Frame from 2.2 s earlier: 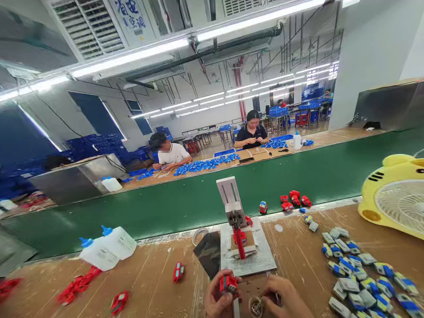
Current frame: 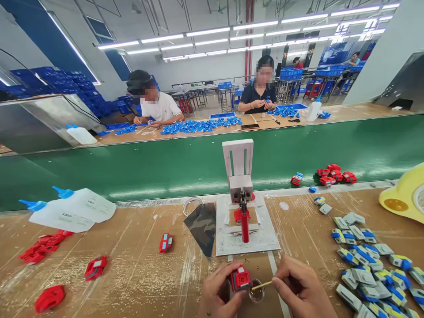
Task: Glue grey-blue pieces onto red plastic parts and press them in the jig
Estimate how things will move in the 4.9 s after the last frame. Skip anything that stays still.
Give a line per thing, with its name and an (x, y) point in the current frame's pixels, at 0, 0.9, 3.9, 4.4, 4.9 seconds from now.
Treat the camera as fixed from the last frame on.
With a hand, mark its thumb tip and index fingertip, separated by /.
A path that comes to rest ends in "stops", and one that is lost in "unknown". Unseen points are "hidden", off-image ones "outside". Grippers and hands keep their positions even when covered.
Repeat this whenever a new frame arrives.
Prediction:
red plastic toy part: (240, 280) (247, 287) (250, 281) (261, 272) (235, 260)
left hand: (242, 288)/(241, 264) (247, 296)/(246, 271) unknown
right hand: (271, 274)/(276, 292) (269, 269)/(271, 288) (256, 261)/(268, 279) (259, 281)/(247, 254) (244, 255)/(240, 247)

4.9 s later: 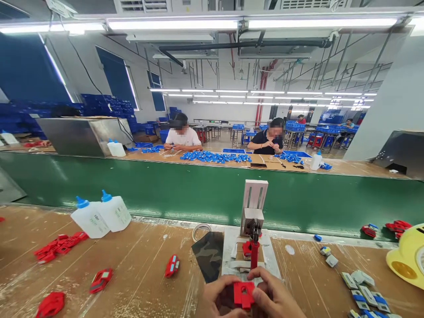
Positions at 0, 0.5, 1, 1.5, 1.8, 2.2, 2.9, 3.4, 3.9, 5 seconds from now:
red plastic toy part: (244, 294) (240, 249) (244, 251) (251, 250) (250, 251) (248, 249) stops
red plastic toy part: (172, 266) (172, 266) (172, 266) (172, 266) (172, 266) (172, 266) (222, 286) (238, 302) (250, 315) outside
red toy with grey-blue piece: (248, 249) (248, 249) (258, 253) (273, 258) (273, 258) (284, 265) (292, 209) stops
thin wooden glue stick: hidden hidden hidden hidden hidden hidden outside outside (262, 315) (260, 315)
red press lever: (254, 256) (268, 264) (272, 256) (266, 271) (261, 270) (254, 261) stops
left hand: (243, 313)/(243, 285) (236, 260)/(239, 252) (244, 261)/(247, 254) (250, 259)/(253, 251) (250, 260)/(253, 252) (218, 258)/(224, 246) (218, 294)/(217, 273) outside/(238, 294) outside/(252, 307) outside/(253, 316)
right hand: (254, 286)/(247, 284) (263, 261)/(270, 279) (271, 248)/(282, 276) (262, 276)/(266, 283) (252, 284)/(252, 287) (272, 288)/(271, 295) outside/(267, 317) outside (272, 302)/outside (269, 301)/outside

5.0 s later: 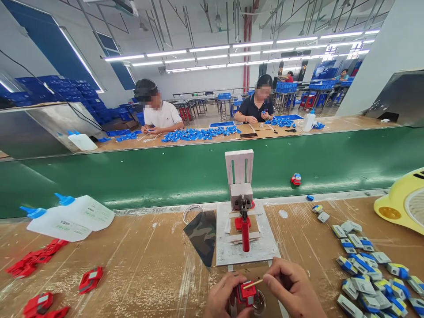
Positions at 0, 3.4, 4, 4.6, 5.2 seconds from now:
red plastic toy part: (239, 223) (239, 223) (257, 225) (275, 219) (276, 218)
red plastic toy part: (246, 293) (239, 271) (242, 225) (240, 222) (238, 224)
red press lever: (245, 236) (245, 236) (259, 240) (250, 239) (245, 236)
left hand: (252, 310)/(248, 281) (235, 268)/(234, 254) (241, 233)/(244, 223) (240, 231)/(243, 223) (116, 264)/(120, 260)
right hand: (262, 272)/(265, 289) (250, 261)/(244, 249) (262, 233)/(276, 255) (246, 256)/(246, 255) (274, 231)/(269, 228)

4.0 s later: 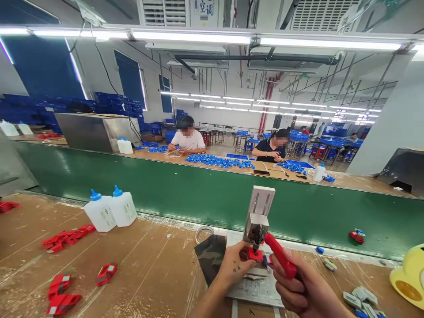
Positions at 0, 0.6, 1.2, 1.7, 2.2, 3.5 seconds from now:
red plastic toy part: (267, 260) (285, 258) (284, 255) (346, 236) stops
red plastic toy part: (106, 274) (106, 274) hidden hidden (213, 279) (247, 317)
red plastic toy part: (64, 304) (64, 304) (64, 304) (157, 313) outside hidden
red plastic toy part: (59, 285) (59, 285) hidden hidden outside outside
red plastic toy part: hidden (75, 266) (75, 266) hidden hidden (205, 300)
red press lever: (280, 256) (261, 271) (257, 264) stops
grey-blue plastic piece: hidden (289, 257) (289, 255) (349, 232) stops
left hand: (251, 263)/(255, 254) (250, 262)/(253, 255) (139, 259)/(140, 258) unknown
right hand: (285, 248)/(291, 278) (254, 290)/(253, 292) (282, 273)/(277, 270) (285, 301)/(276, 293) outside (278, 314)/outside

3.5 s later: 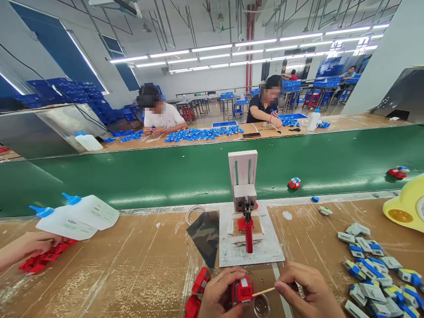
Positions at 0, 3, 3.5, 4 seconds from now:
red plastic toy part: (242, 291) (239, 296) (243, 292) (235, 266)
grey-blue plastic piece: hidden (247, 308) (248, 287) (253, 276)
right hand: (273, 279)/(276, 297) (251, 313)/(236, 286) (251, 294)/(236, 265) (251, 248)/(244, 252)

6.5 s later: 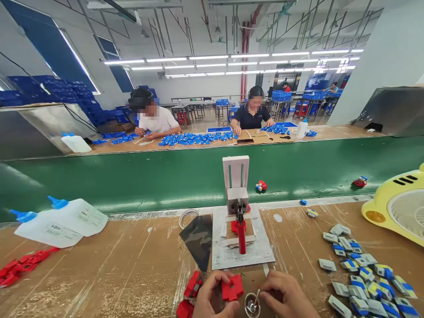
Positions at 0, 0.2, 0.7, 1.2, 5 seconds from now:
red plastic toy part: (232, 288) (228, 289) (233, 297) (237, 298) (232, 277)
thin wooden glue stick: (256, 298) (255, 298) (262, 292) (245, 295) hidden
left hand: (232, 303)/(226, 291) (228, 299)/(222, 292) (235, 313)/(232, 286) (237, 317)/(238, 291) (230, 297)/(229, 267)
right hand: (261, 296)/(257, 300) (258, 296)/(256, 295) (264, 278)/(265, 292) (251, 280)/(249, 296) (236, 272)/(229, 257)

